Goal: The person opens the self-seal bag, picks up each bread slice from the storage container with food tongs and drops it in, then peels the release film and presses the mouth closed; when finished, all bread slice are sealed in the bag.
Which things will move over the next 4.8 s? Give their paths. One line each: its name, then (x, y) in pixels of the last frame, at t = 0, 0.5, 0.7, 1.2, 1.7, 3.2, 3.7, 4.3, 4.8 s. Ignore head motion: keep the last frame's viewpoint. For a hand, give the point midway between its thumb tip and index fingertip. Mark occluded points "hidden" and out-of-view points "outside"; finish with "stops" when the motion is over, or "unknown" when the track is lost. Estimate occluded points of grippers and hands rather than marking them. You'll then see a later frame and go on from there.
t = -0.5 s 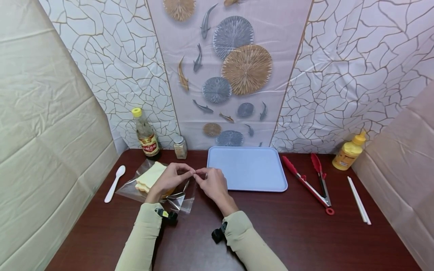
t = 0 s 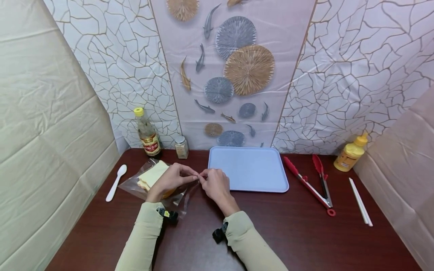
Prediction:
left hand: (202, 176) (200, 174) (200, 173) (198, 173) (199, 172) (189, 155) (183, 147) (181, 144) (177, 141)
right hand: (203, 175) (202, 175) (202, 175) (200, 174) (203, 177) (281, 202) (283, 192) (292, 202) (292, 189)

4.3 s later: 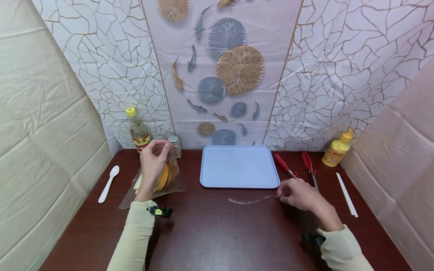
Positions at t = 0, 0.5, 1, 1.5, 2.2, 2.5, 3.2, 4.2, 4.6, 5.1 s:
clear self-seal bag with bread slices: (155, 179) (156, 177) (162, 171) (164, 170) (226, 167) (225, 180) (232, 180) (240, 178) (235, 182) (234, 183)
left hand: (174, 143) (171, 140) (165, 136) (161, 132) (198, 140) (207, 145) (206, 145) (210, 150) (207, 149) (204, 156)
right hand: (283, 197) (282, 185) (191, 199) (182, 175) (259, 156) (258, 161) (270, 153) (282, 149) (280, 149) (282, 157)

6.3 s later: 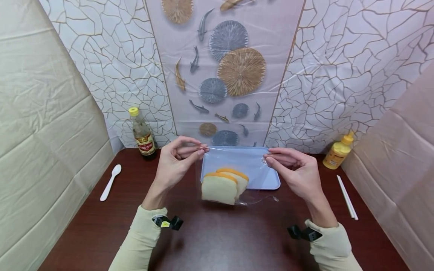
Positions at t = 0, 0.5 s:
clear self-seal bag with bread slices: (229, 179) (197, 179)
left hand: (205, 150) (172, 151)
right hand: (272, 156) (237, 155)

